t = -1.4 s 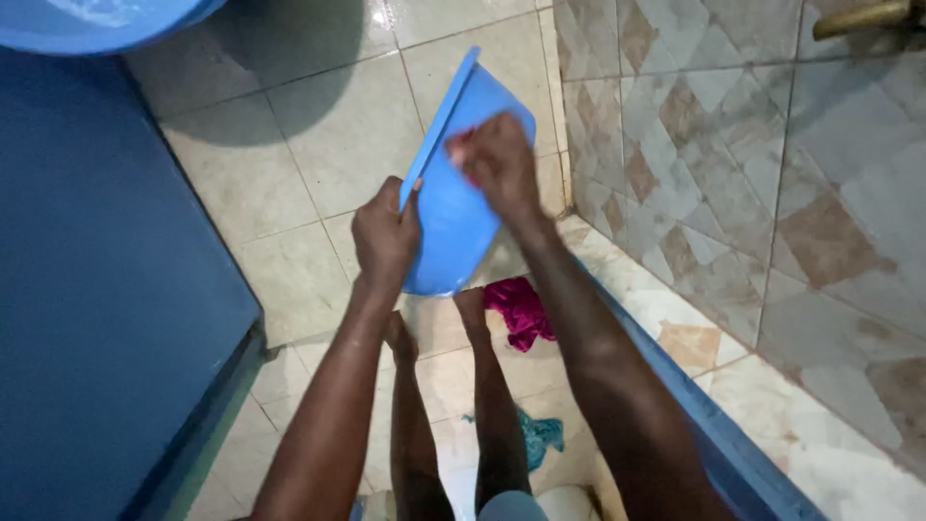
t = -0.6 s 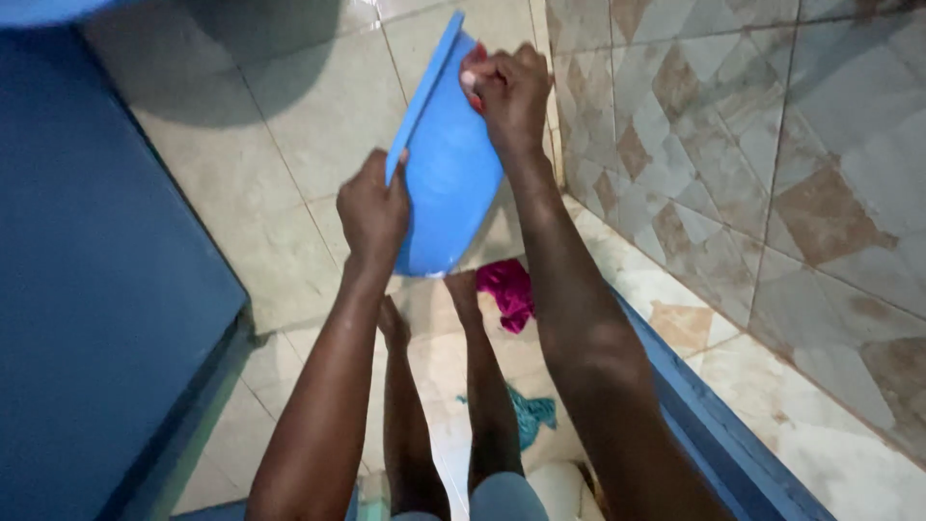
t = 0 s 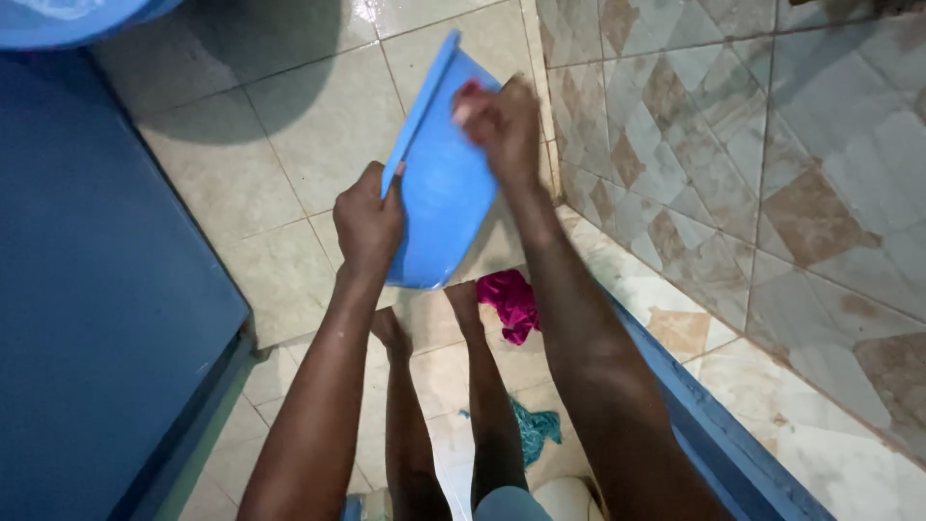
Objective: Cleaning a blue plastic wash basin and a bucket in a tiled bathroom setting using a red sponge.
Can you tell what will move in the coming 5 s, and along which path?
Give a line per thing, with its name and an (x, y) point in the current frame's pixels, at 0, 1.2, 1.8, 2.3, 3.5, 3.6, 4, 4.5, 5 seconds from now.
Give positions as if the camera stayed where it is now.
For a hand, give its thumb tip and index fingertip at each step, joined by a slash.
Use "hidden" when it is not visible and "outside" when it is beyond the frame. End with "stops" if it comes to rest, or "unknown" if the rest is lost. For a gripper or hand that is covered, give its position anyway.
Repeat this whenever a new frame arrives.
small blue plastic basin: (444, 166) (443, 151) (455, 176) (444, 152) (443, 137) (445, 149) (446, 161) (455, 182) (457, 189)
red sponge: (467, 103) (443, 158) (436, 139) (469, 49) (434, 138) (437, 113) (454, 97) (496, 65) (450, 161)
left hand: (399, 166)/(393, 189) (401, 161)/(393, 171) (397, 180)/(403, 200) (407, 167)/(402, 166) (395, 128)/(393, 156) (398, 121)/(390, 154) (402, 155)/(393, 178) (400, 219)/(389, 231) (410, 160)/(399, 170)
right hand: (467, 108)/(464, 115) (426, 212)/(431, 162) (419, 171)/(424, 119) (454, 59)/(468, 13) (401, 206)/(402, 146) (413, 156)/(423, 100) (446, 140)/(457, 89) (494, 80)/(495, 57) (436, 180)/(442, 129)

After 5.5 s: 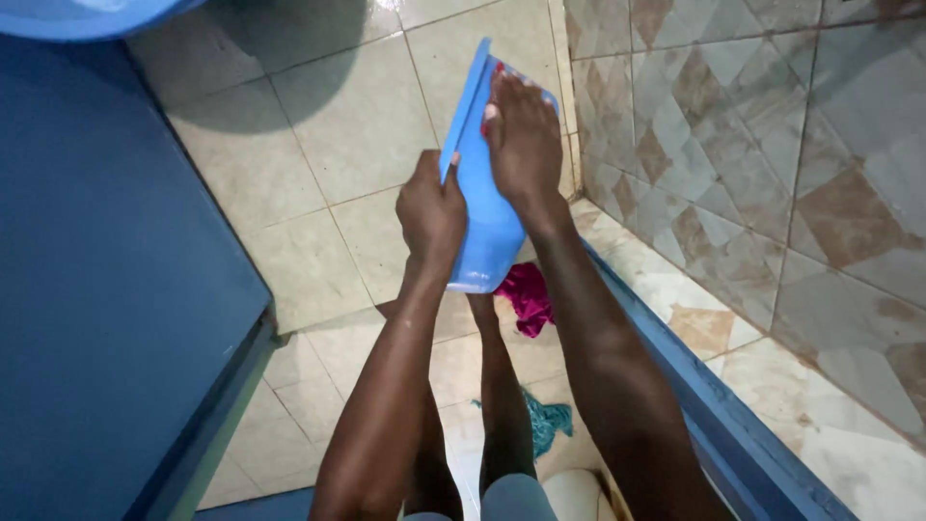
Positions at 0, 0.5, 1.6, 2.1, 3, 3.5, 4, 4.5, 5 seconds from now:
small blue plastic basin: (491, 166) (484, 127) (503, 130) (513, 130) (505, 152) (487, 138) (471, 153) (463, 154) (456, 167)
red sponge: (498, 94) (482, 104) (500, 127) (515, 171) (502, 87) (483, 78) (495, 61) (462, 123) (479, 76)
left hand: (449, 160)/(445, 164) (437, 126)/(433, 126) (466, 137)/(460, 137) (477, 134)/(467, 140) (471, 161)/(467, 157) (447, 132)/(442, 146) (425, 165)/(423, 174) (413, 134)/(403, 158) (408, 157)/(403, 182)
right hand: (480, 126)/(493, 77) (455, 155)/(461, 94) (476, 162)/(490, 109) (496, 199)/(504, 156) (494, 101)/(511, 65) (460, 111)/(477, 59) (501, 60)/(500, 37) (438, 173)/(450, 113) (472, 101)/(482, 67)

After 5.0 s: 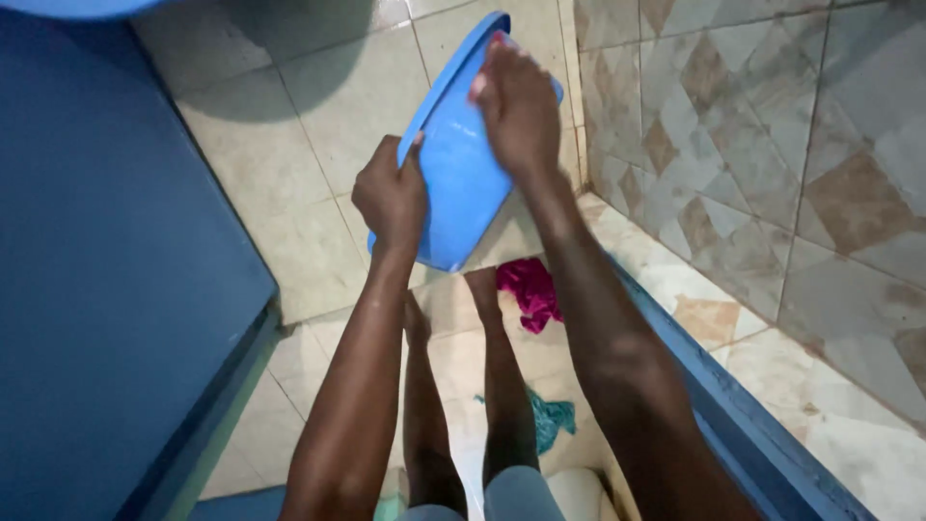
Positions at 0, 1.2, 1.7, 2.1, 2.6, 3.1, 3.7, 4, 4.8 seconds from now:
small blue plastic basin: (466, 152) (501, 127) (510, 138) (516, 129) (505, 128) (502, 116) (502, 129) (507, 132) (597, 260)
red sponge: (491, 61) (478, 137) (525, 79) (518, 122) (522, 70) (488, 85) (502, 82) (522, 65) (634, 268)
left hand: (419, 141)/(413, 167) (451, 145)/(444, 148) (484, 139)/(472, 142) (475, 134)/(470, 132) (462, 118)/(456, 128) (460, 112)/(453, 115) (462, 128)/(453, 128) (466, 126)/(459, 124) (531, 311)/(513, 289)
right hand: (483, 85)/(493, 52) (487, 130)/(479, 142) (530, 76)/(526, 75) (528, 113)/(520, 135) (533, 69)/(521, 78) (513, 66)/(503, 79) (514, 76)/(509, 78) (525, 52)/(516, 71) (626, 309)/(652, 248)

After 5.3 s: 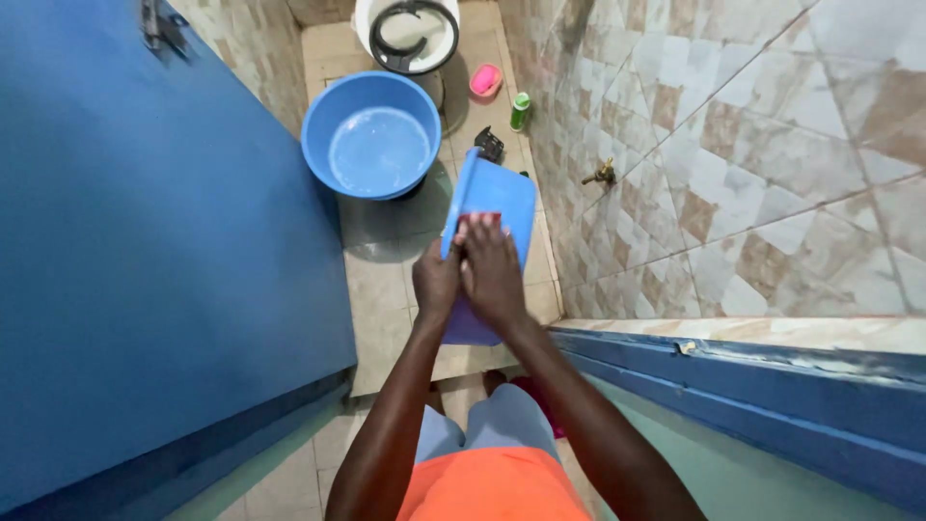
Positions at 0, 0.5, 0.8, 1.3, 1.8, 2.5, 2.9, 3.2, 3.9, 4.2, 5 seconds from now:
small blue plastic basin: (489, 243) (474, 240) (426, 229) (443, 240) (415, 224) (445, 249) (427, 250) (456, 232) (423, 257) (415, 249) (402, 257)
red sponge: (482, 224) (476, 210) (438, 211) (431, 161) (410, 238) (463, 133) (456, 145) (447, 157) (427, 184) (432, 178) (443, 153)
left hand: (466, 238)/(462, 246) (442, 246)/(437, 252) (399, 250)/(392, 260) (407, 259)/(397, 265) (380, 251)/(376, 269) (398, 311)/(386, 313) (374, 329)/(359, 330) (435, 309)/(419, 300) (416, 295)/(401, 275) (409, 301)/(395, 284) (378, 338)/(363, 320)
right hand: (467, 256)/(474, 218) (463, 226)/(469, 183) (427, 233)/(428, 189) (426, 172)/(428, 135) (400, 273)/(391, 217) (471, 126)/(461, 123) (452, 133)/(449, 138) (400, 194)/(429, 146) (418, 177)/(432, 126) (424, 181)/(414, 144) (446, 150)/(432, 152)

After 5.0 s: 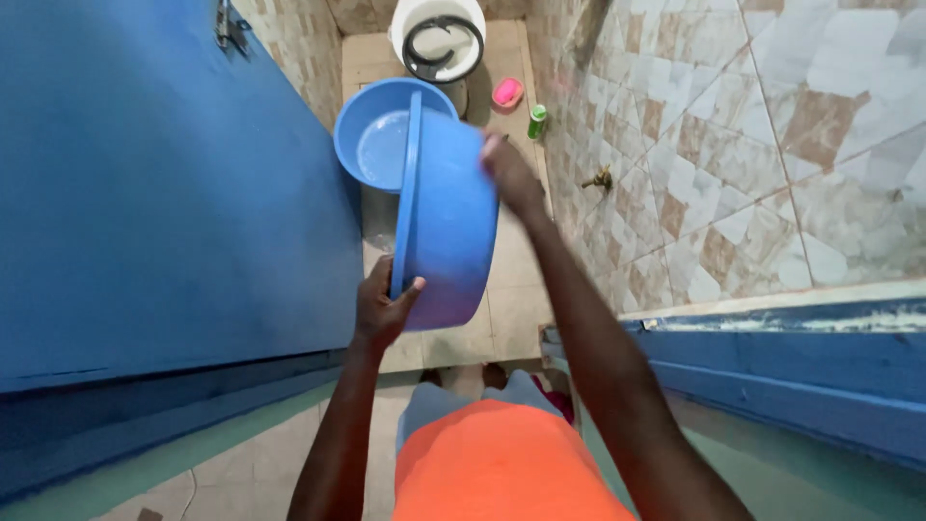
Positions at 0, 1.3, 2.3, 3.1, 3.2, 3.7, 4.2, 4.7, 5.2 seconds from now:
small blue plastic basin: (446, 217) (429, 209) (500, 190) (550, 149) (548, 151) (545, 168) (538, 171) (537, 178) (555, 162)
red sponge: (489, 148) (450, 160) hidden hidden hidden hidden (545, 160) (556, 157) (566, 154)
left hand: (419, 278)/(409, 265) (415, 217)/(410, 217) (498, 176)/(495, 173) (543, 136)/(539, 146) (543, 140)/(536, 151) (551, 150)/(541, 160) (538, 152)/(530, 167) (529, 205)/(539, 192) (553, 147)/(545, 152)
right hand: (491, 144)/(480, 147) (432, 207)/(447, 152) (592, 148)/(592, 152) (549, 164)/(560, 147) (564, 151)/(577, 141) (546, 165)/(558, 162) (548, 164)/(550, 171) (548, 172)/(566, 165) (548, 164)/(556, 152)

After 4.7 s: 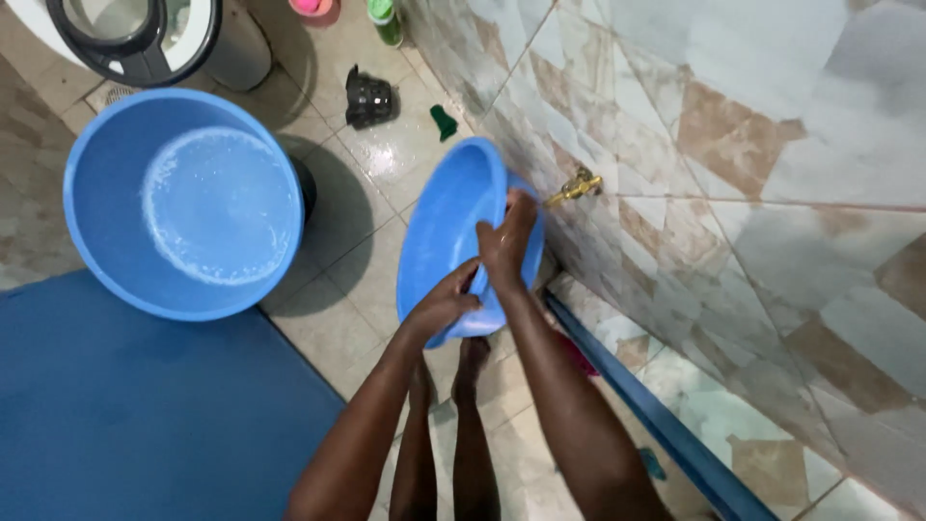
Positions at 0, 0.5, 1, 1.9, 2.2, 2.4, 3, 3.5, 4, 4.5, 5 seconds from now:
small blue plastic basin: (467, 242) (482, 203) (494, 238) (489, 196) (491, 227) (477, 234) (468, 245) (468, 237) (474, 263) (468, 268) (447, 238)
red sponge: (480, 192) (496, 180) (513, 167) (494, 170) (488, 171) (482, 220) (485, 199) (463, 222) (480, 229) (511, 191) (462, 277)
left hand: (481, 297)/(482, 260) (468, 183)/(455, 186) (493, 245)/(484, 237) (460, 177)/(468, 194) (483, 227)/(474, 232) (474, 236)/(467, 226) (443, 234)/(437, 254) (422, 237)/(422, 267) (442, 272)/(437, 281) (404, 288)/(422, 293) (382, 295)/(402, 284)
right hand: (481, 225)/(504, 197) (476, 227)/(480, 199) (482, 215)/(482, 194) (477, 231)/(476, 201) (484, 170)/(491, 165) (482, 218)/(481, 199) (483, 206)/(485, 191) (461, 228)/(472, 202) (480, 222)/(480, 209) (504, 201)/(507, 186) (460, 281)/(455, 252)

